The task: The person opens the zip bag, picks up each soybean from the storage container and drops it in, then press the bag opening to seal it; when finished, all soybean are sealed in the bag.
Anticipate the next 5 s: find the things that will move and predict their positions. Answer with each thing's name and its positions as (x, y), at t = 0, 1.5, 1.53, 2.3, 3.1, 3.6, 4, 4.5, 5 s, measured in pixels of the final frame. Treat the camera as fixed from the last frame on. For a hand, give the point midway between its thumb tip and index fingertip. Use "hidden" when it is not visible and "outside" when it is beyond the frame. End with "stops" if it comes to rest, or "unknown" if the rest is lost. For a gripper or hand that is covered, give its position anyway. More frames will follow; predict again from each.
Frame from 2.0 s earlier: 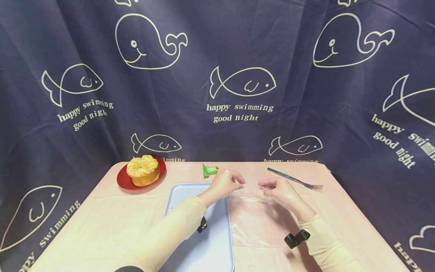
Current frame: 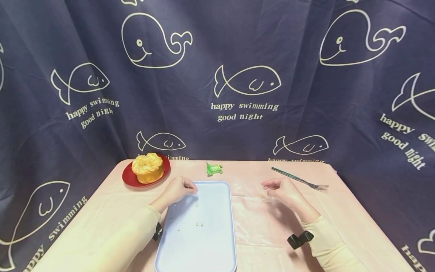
soybean: (197, 206) (197, 206) (197, 206) (197, 206) (197, 205) (212, 188) (239, 180) hidden hidden
left hand: (200, 192) (241, 182) (239, 182) (203, 202) (201, 207) (216, 189) (243, 179) (253, 182) (221, 178)

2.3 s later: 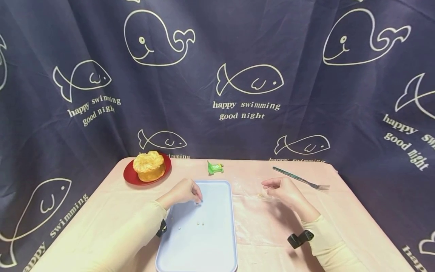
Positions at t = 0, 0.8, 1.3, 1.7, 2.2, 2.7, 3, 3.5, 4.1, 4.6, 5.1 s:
soybean: (199, 205) (199, 204) (214, 187) (241, 179) hidden hidden hidden hidden hidden hidden hidden
soybean: (176, 203) (176, 203) (176, 203) (176, 203) (176, 203) (176, 203) (176, 203) (177, 202) (186, 194) (224, 181) (247, 181)
left hand: (204, 201) (202, 206) (218, 188) (245, 179) (254, 182) (222, 177) (195, 187) (181, 202) (190, 195) (227, 182) (251, 181)

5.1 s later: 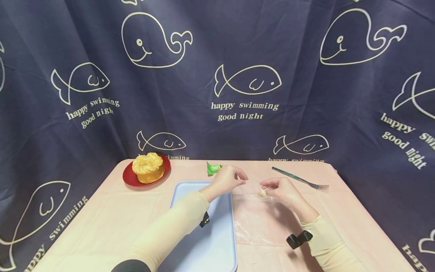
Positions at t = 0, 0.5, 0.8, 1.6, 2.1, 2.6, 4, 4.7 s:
soybean: (202, 224) (202, 224) (202, 224) (202, 224) (203, 224) (230, 191) hidden hidden
left hand: (250, 182) (250, 184) (237, 186) (209, 223) (209, 224) (234, 193) (217, 197) (201, 224)

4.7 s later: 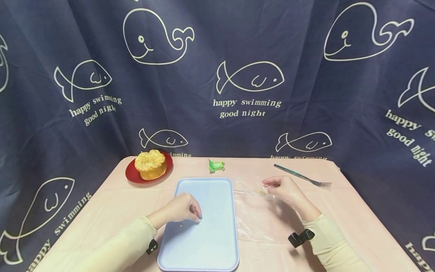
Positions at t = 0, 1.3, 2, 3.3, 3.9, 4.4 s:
soybean: (199, 221) (247, 182) hidden hidden hidden hidden
soybean: (181, 225) hidden hidden (182, 226) (185, 220) (218, 191)
left hand: (203, 221) (251, 183) (244, 183) (186, 227) (189, 222) (222, 192)

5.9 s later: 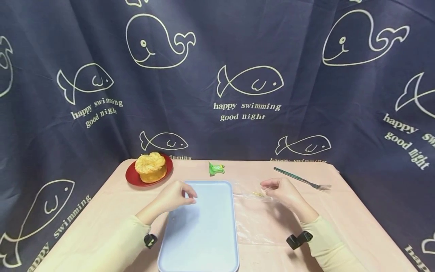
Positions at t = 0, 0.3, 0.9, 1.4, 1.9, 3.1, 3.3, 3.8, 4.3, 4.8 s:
clear plastic zip bag: (260, 212) (261, 212) (261, 211) (261, 210) (261, 211) (262, 210) (263, 212) (264, 210) (267, 213) (269, 214)
soybean: (173, 218) (173, 218) (176, 217) (203, 195) (246, 184) hidden hidden hidden hidden hidden
left hand: (200, 200) (183, 215) (179, 218) (207, 196) (249, 184) (245, 182) (247, 182) (253, 181) (250, 181) (290, 184)
right hand: (269, 190) (269, 191) (269, 191) (270, 190) (270, 190) (272, 189) (275, 185) (285, 186) (293, 184) (292, 185)

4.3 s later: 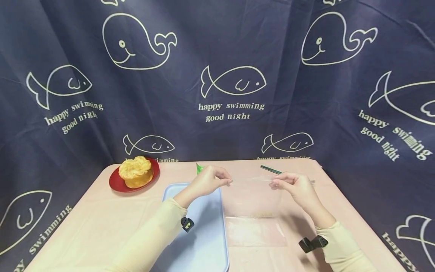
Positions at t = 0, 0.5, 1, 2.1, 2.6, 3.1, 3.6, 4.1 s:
left hand: (236, 180) (275, 181) (273, 183) (244, 186) (232, 187) (228, 187) (230, 180) (229, 179)

